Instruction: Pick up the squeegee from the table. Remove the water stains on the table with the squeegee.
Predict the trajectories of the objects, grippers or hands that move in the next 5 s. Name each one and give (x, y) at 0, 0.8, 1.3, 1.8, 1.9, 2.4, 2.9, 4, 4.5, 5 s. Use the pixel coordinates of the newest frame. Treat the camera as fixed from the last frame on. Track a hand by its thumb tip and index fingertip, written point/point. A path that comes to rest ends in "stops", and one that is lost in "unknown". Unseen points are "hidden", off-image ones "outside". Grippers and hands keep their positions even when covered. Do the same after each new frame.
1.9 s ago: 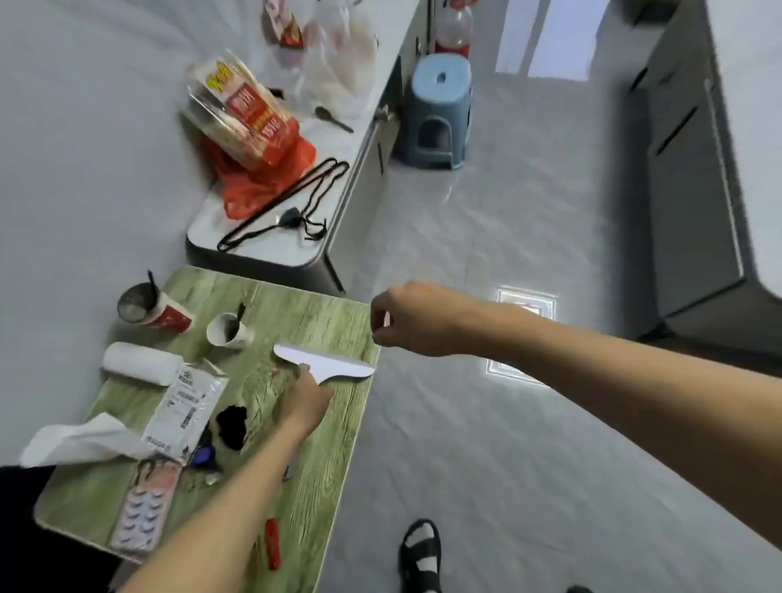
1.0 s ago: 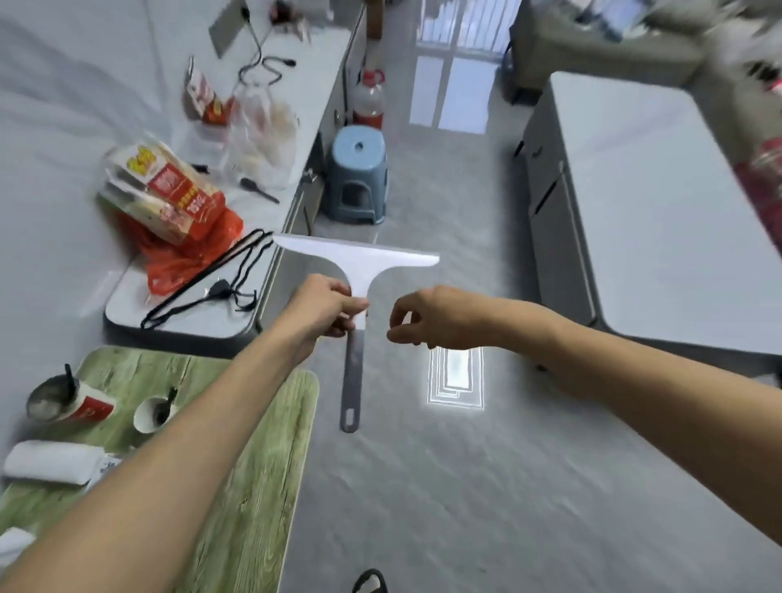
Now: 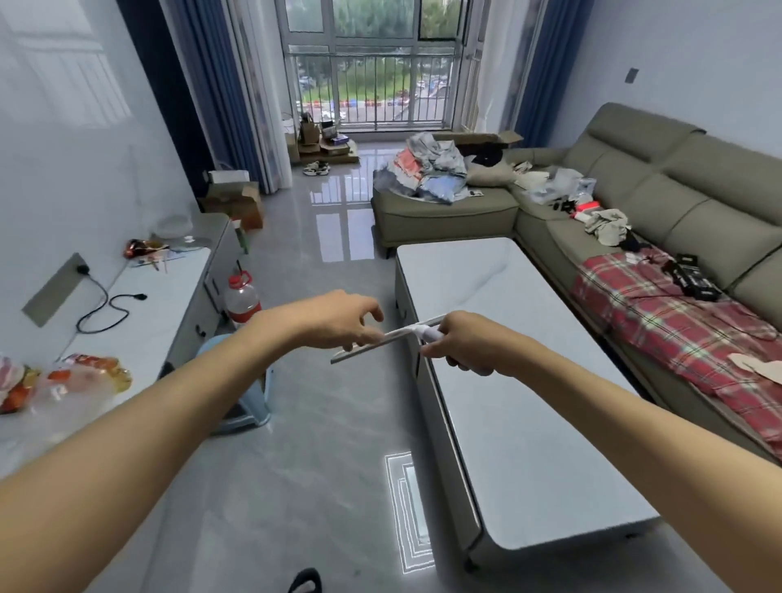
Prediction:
white squeegee with grey handle: (422, 333) (438, 197) (443, 170) (481, 181) (488, 189) (496, 227) (508, 230) (499, 244) (502, 236) (505, 235)
left hand: (383, 332)/(380, 319) (414, 187)/(412, 189) (414, 161)/(413, 163) (454, 172)/(454, 175) (460, 181)/(463, 183) (465, 241)/(468, 229) (465, 255)/(470, 245) (465, 257)/(471, 245) (464, 257)/(471, 245) (464, 238)/(463, 238)
right hand: (423, 338)/(432, 348) (443, 198)/(449, 205) (447, 172)/(449, 183) (481, 182)/(480, 189) (486, 189)/(485, 197) (493, 227)/(495, 233) (505, 234)/(507, 235) (498, 244)/(500, 246) (498, 241)/(502, 242) (501, 238)/(502, 240)

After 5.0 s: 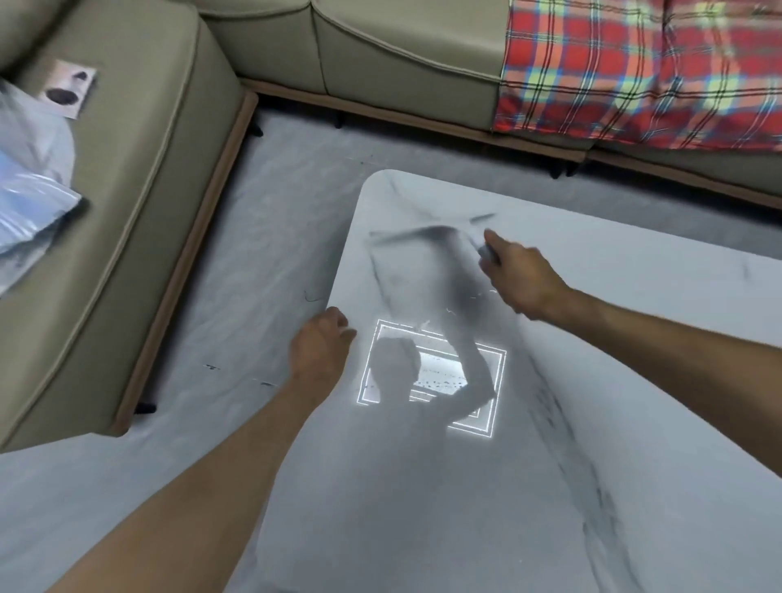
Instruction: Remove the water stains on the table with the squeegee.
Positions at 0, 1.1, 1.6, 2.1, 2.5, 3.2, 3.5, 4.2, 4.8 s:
white squeegee with grey handle: (467, 231) (470, 300) (594, 221) (598, 307) (586, 267) (426, 195) (473, 297) (404, 254) (419, 403)
left hand: (346, 330)/(334, 324) (357, 362)/(349, 323) (424, 341)/(403, 295) (426, 338)/(415, 295) (422, 336)/(407, 293) (350, 367)/(333, 323) (355, 370)/(336, 332) (277, 376)/(284, 383) (255, 415)/(266, 388)
right hand: (478, 256)/(477, 254) (510, 332)/(494, 305) (605, 256)/(600, 250) (624, 333)/(619, 319) (593, 304)/(591, 288) (430, 241)/(431, 218) (517, 338)/(502, 308) (411, 299)/(409, 282) (458, 431)/(439, 394)

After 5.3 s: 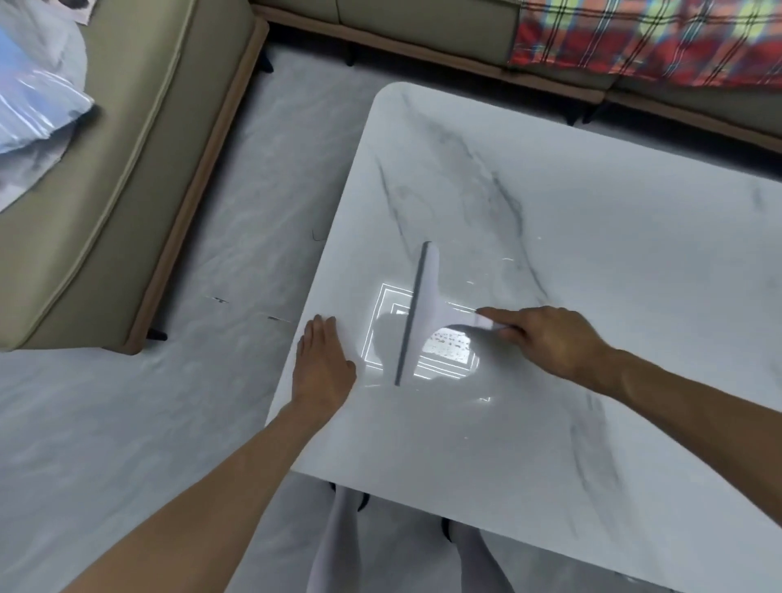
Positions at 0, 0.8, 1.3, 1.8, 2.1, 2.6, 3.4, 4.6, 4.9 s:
white squeegee with grey handle: (445, 315) (312, 396) (322, 412) (388, 400) (304, 452) (502, 396) (549, 460) (575, 443) (337, 482)
left hand: (339, 356)/(323, 314) (267, 389)/(252, 363) (239, 401)/(250, 407) (231, 425)/(254, 435) (242, 441)/(235, 400) (343, 445)/(321, 395) (355, 430)/(339, 390) (337, 428)/(323, 402) (284, 426)/(268, 398)
right hand: (499, 323)/(477, 306) (357, 390)/(334, 378) (369, 411)/(340, 398) (444, 393)/(407, 385) (354, 440)/(327, 431) (565, 399)/(535, 379) (602, 448)/(572, 431) (638, 438)/(605, 421) (380, 463)/(361, 460)

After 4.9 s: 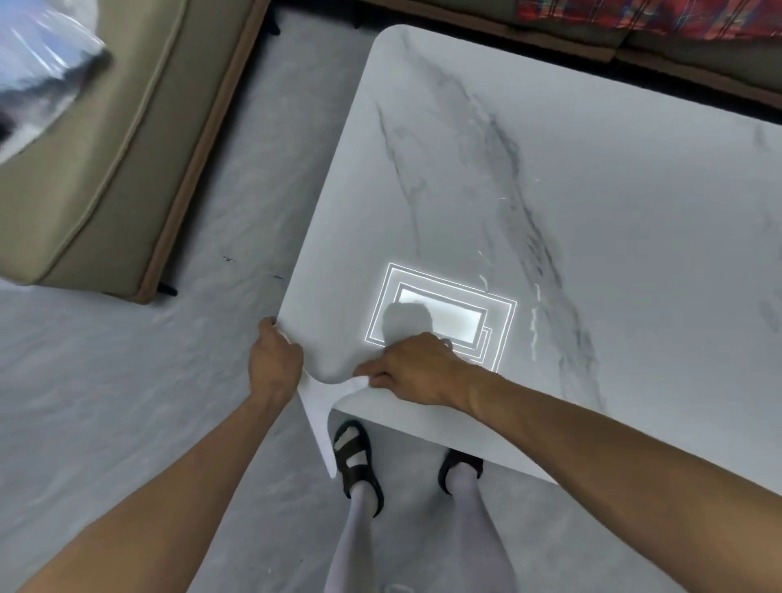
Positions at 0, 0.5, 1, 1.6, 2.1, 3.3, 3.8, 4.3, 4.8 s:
white squeegee with grey handle: (328, 393) (355, 349) (588, 280) (528, 86) (615, 213) (768, 82) (756, 217) (753, 164) (757, 117)
left hand: (280, 345)/(265, 321) (301, 342)/(284, 307) (468, 311)/(455, 289) (433, 250)/(420, 233) (449, 237)/(418, 221) (549, 174)/(526, 173) (542, 213)/(523, 209) (552, 232)/(521, 204) (536, 252)/(511, 232)
right hand: (368, 376)/(351, 376) (397, 339)/(379, 335) (652, 278)/(628, 275) (555, 112)/(540, 111) (680, 235)/(651, 216) (775, 108)/(754, 117) outside/(769, 228) (751, 197)/(730, 209) (754, 142)/(746, 141)

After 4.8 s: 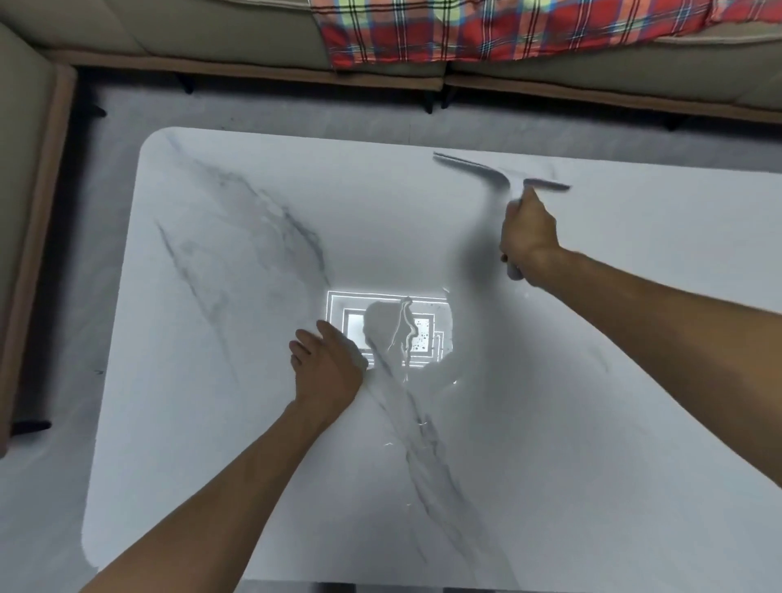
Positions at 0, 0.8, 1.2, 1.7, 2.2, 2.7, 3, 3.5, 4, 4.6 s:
white squeegee with grey handle: (516, 181) (527, 223) (405, 231) (498, 377) (315, 551) (455, 466) (566, 437) outside (540, 510) (319, 590)
left hand: (344, 357)/(321, 334) (330, 397)/(307, 370) (310, 424)/(299, 406) (319, 422)/(309, 411) (262, 516)/(248, 473) (364, 525)/(346, 474) (381, 511)/(361, 463) (311, 581)/(301, 540) (367, 564)/(344, 524) (277, 577)/(263, 559)
right hand: (516, 209)/(518, 201) (547, 251)/(532, 240) (433, 274)/(423, 249) (560, 393)/(533, 368) (363, 546)/(340, 523) (513, 470)/(486, 451) (625, 451)/(599, 430) (397, 586)/(373, 566) (606, 511)/(574, 488) (364, 572)/(343, 557)

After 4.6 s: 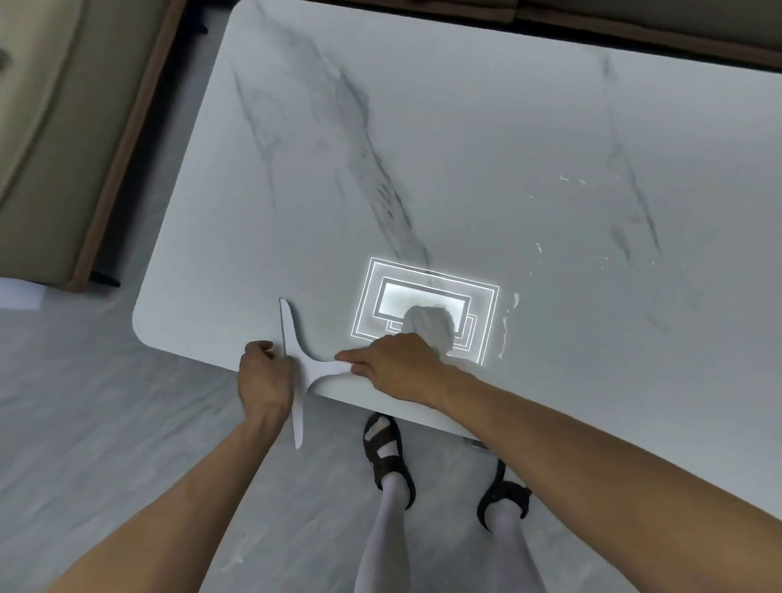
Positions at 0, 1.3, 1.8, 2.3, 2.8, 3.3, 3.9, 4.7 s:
white squeegee with grey handle: (313, 368) (478, 408) (690, 358) (611, 427) (726, 385) (518, 377) (747, 279) (535, 50)
left hand: (279, 360)/(270, 348) (419, 384)/(415, 349) (506, 393)/(478, 344) (511, 394)/(479, 343) (503, 395)/(477, 351) (458, 383)/(426, 353) (553, 330)/(522, 309) (507, 275)/(449, 230)
right hand: (354, 363)/(338, 355) (530, 407)/(502, 392) (760, 354)/(718, 339) (666, 416)/(630, 405) outside/(740, 363) (563, 360)/(536, 355) outside (558, 87)/(547, 73)

